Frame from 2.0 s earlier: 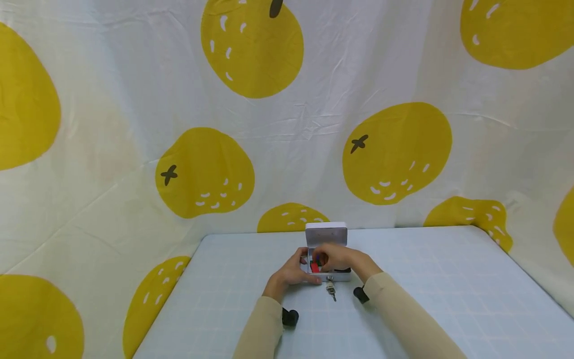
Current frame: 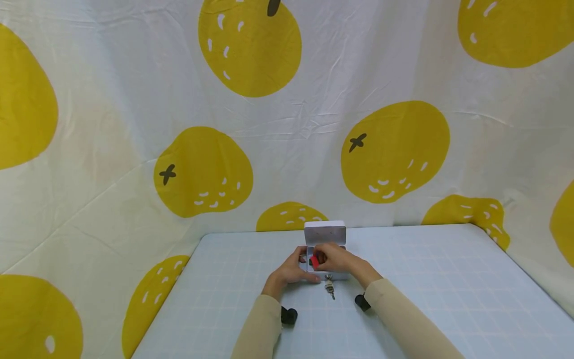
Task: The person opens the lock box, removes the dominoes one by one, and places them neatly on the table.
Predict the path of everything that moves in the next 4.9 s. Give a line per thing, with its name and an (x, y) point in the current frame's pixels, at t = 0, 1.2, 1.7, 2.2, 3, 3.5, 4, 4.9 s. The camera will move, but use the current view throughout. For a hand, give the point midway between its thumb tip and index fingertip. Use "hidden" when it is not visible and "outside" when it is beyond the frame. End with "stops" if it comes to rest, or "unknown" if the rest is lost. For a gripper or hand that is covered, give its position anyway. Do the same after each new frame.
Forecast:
red domino: (315, 261) (334, 254) (342, 253) (348, 253) (357, 255) (357, 259) stops
right hand: (314, 266) (333, 260) (340, 258) (348, 258) (356, 259) stops

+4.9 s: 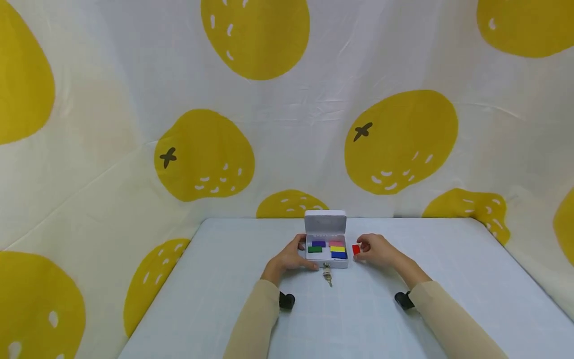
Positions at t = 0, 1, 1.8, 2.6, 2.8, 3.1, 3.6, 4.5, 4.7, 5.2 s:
right hand: (356, 254) (349, 249) (335, 252) (321, 253) (319, 253) (318, 253) (317, 255) (310, 255) stops

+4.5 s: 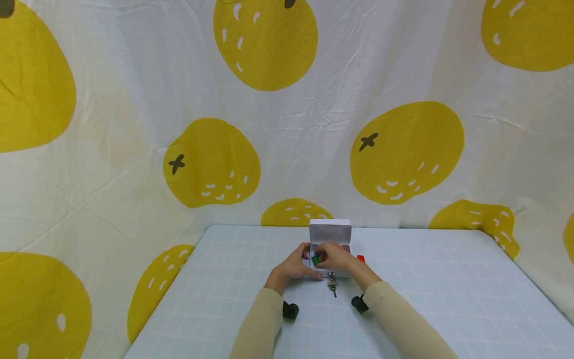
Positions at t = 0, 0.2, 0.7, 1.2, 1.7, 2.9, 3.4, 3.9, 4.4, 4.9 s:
green domino: (316, 260) (316, 261) (316, 260) (318, 258) (326, 254) (346, 254) (351, 255) (358, 254) (365, 255) (371, 258)
right hand: (315, 264) (315, 264) (315, 264) (316, 261) (325, 259) (344, 259) (351, 259) (356, 260) (364, 261) (370, 264)

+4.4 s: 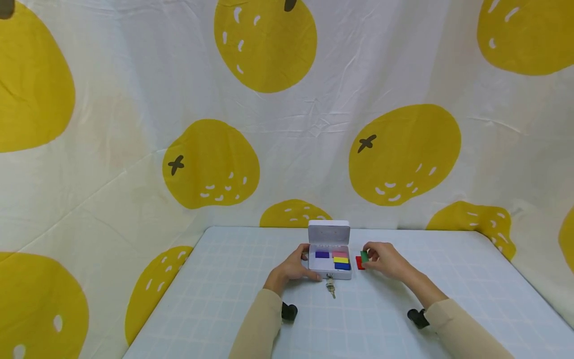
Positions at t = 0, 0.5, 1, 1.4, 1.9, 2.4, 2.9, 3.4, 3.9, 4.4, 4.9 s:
right hand: (363, 262) (369, 265) (369, 266) (368, 266) (368, 265) (370, 266) (366, 266) (354, 265) (344, 264) (335, 264) (328, 262)

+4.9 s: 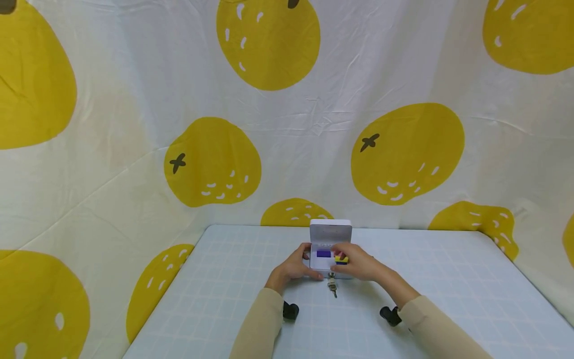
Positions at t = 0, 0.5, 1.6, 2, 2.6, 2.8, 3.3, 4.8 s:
right hand: (330, 262) (325, 259) (323, 259) (321, 261) (316, 263) (315, 263) (314, 265) (333, 256)

